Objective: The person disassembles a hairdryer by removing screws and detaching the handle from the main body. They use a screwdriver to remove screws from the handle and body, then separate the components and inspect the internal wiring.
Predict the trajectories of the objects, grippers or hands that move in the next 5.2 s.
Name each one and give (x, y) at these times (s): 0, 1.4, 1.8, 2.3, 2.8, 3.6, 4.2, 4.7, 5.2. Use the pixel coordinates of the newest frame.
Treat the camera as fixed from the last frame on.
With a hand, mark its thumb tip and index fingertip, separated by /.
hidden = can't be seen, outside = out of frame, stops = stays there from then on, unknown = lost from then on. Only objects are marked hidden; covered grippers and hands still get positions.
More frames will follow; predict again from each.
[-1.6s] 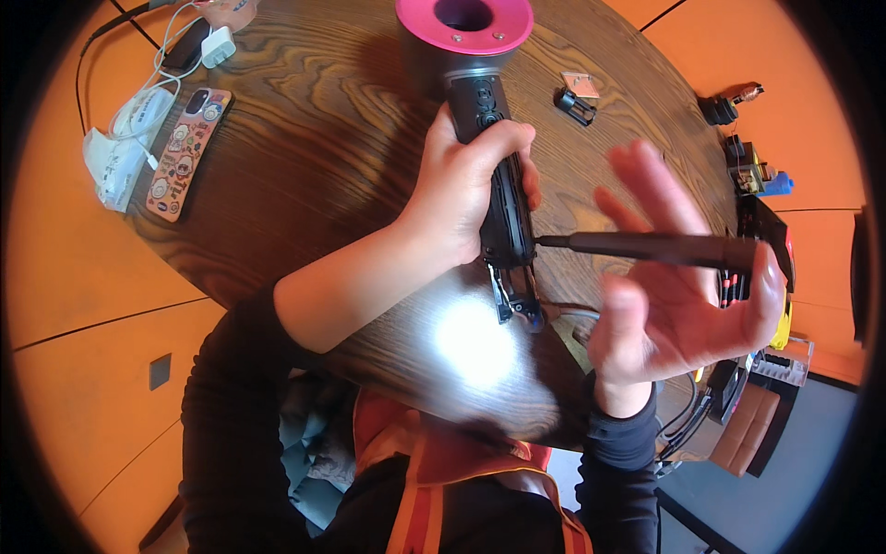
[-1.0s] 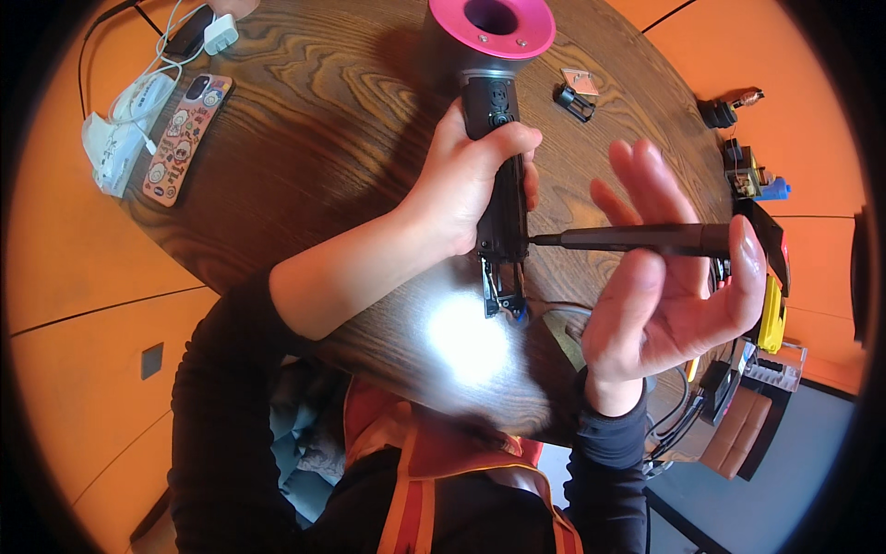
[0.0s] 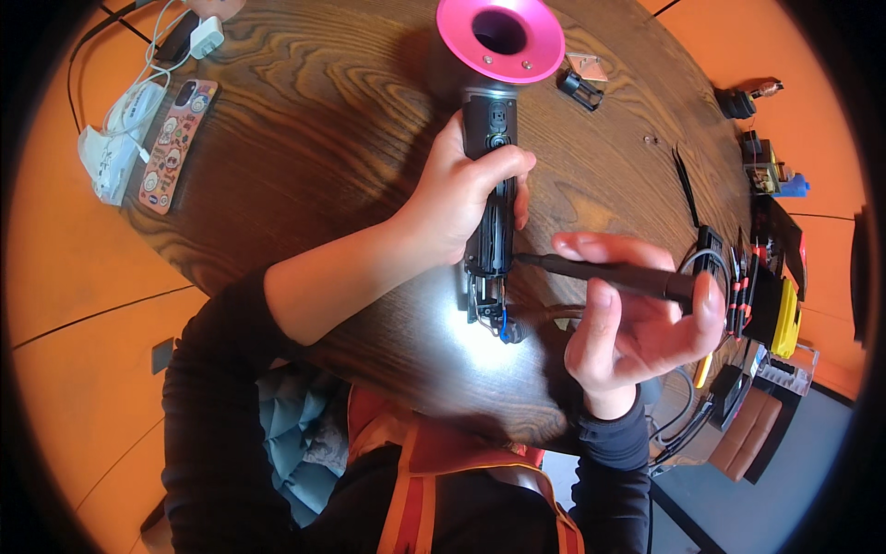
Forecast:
dark precision screwdriver: (609, 276) (604, 258) (605, 274) (596, 282) (597, 294) (604, 299) (600, 269) (601, 263) (596, 293)
left hand: (531, 151)/(514, 133) (522, 139)/(511, 137) (523, 142)/(511, 139) (527, 149)/(510, 139) (534, 150)/(510, 135) (539, 164)/(493, 152) (535, 158)/(480, 146) stops
right hand: (579, 281)/(704, 256) (609, 276)/(683, 220) (629, 328)/(686, 252) (581, 329)/(704, 295) (591, 347)/(616, 293) (605, 353)/(718, 387) (602, 320)/(717, 273) (599, 355)/(728, 273) (593, 347)/(728, 338)

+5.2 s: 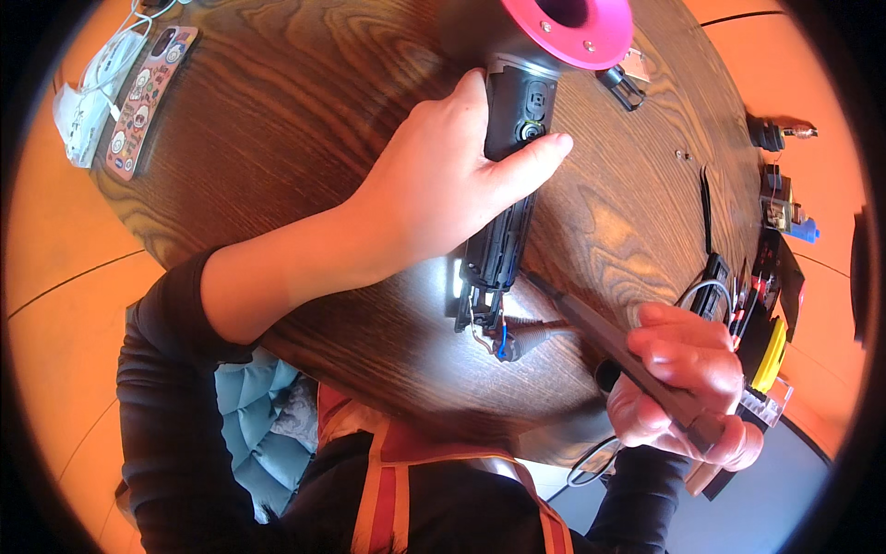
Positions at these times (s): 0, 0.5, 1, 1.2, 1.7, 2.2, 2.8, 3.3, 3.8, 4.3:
pink and grey hairdryer: (521, 119) (520, 120) (520, 119) (519, 118) (521, 119) (519, 117) (518, 116) (508, 120) (484, 119) (483, 115)
dark precision screwdriver: (620, 352) (625, 337) (626, 345) (627, 344) (633, 338) (635, 336) (684, 339) (581, 324) (512, 313) (508, 288)
left hand: (561, 153)/(499, 127) (561, 154)/(498, 131) (560, 154)/(501, 128) (558, 151)/(506, 124) (560, 155)/(502, 128) (556, 153)/(505, 124) (559, 153)/(503, 125) (548, 153)/(501, 115) (518, 152)/(491, 112) (515, 149)/(492, 114)
right hand: (599, 402)/(746, 448) (627, 423)/(763, 384) (639, 426)/(764, 417) (639, 425)/(758, 414) (651, 427)/(758, 419) (647, 394)/(761, 439) (723, 386)/(820, 401) (538, 275)/(542, 258) (512, 308)/(514, 268) (508, 297)/(508, 272)

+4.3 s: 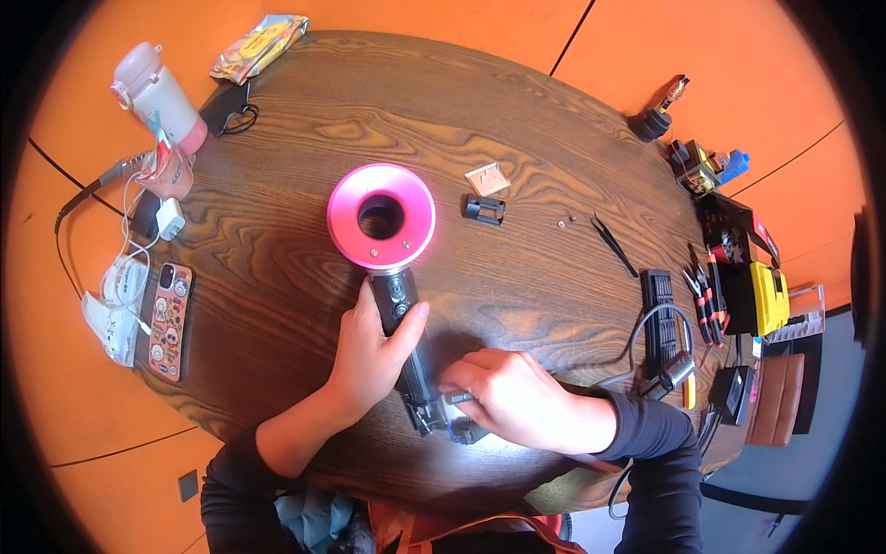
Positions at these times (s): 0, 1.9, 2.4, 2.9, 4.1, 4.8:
dark precision screwdriver: (458, 396) hidden hidden (519, 509) (519, 384) (517, 390)
right hand: (462, 402)/(452, 386) outside outside (541, 551)/(533, 503) (525, 416)/(575, 374) (522, 437)/(560, 399)

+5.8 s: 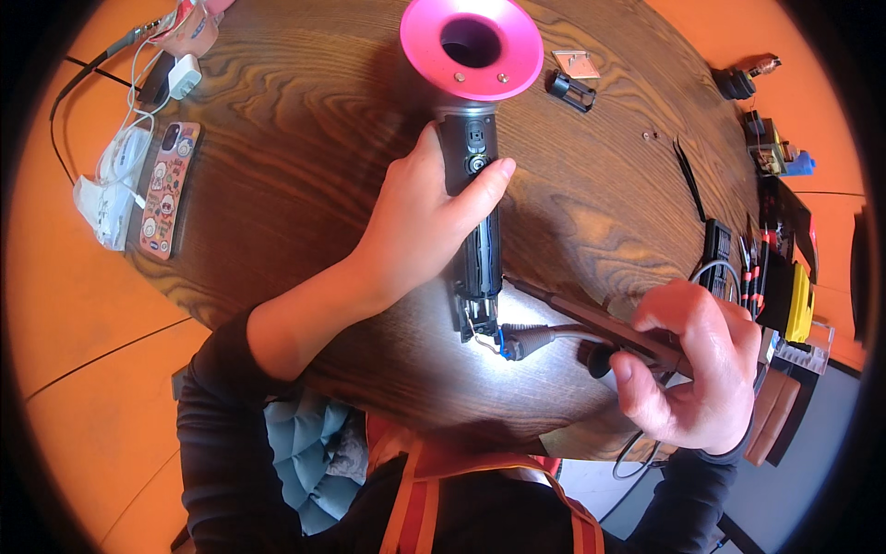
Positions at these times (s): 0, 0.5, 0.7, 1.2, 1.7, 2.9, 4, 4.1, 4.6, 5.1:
pink and grey hairdryer: (469, 152) (471, 152) (470, 152) (463, 151) (462, 154) (464, 153) (482, 113) (468, 100) (483, 102) (477, 102)
dark precision screwdriver: (604, 323) (641, 335) (701, 332) (524, 299) (515, 284) (510, 278) (731, 226) (714, 230) (635, 238) (625, 231)
left hand: (507, 167)/(472, 152) (507, 167)/(471, 152) (507, 167)/(471, 150) (497, 171)/(467, 147) (496, 173)/(469, 147) (500, 172)/(467, 147) (502, 136)/(504, 107) (494, 119)/(491, 93) (513, 128)/(488, 88) (516, 114)/(486, 73)
right hand: (609, 350)/(641, 329) (631, 377)/(672, 330) (691, 353)/(712, 309) (522, 300)/(517, 280) (521, 289)/(515, 269) (533, 264)/(522, 253) (758, 216)/(825, 160) (736, 222)/(822, 175) (668, 253)/(791, 274) (666, 238)/(790, 243)

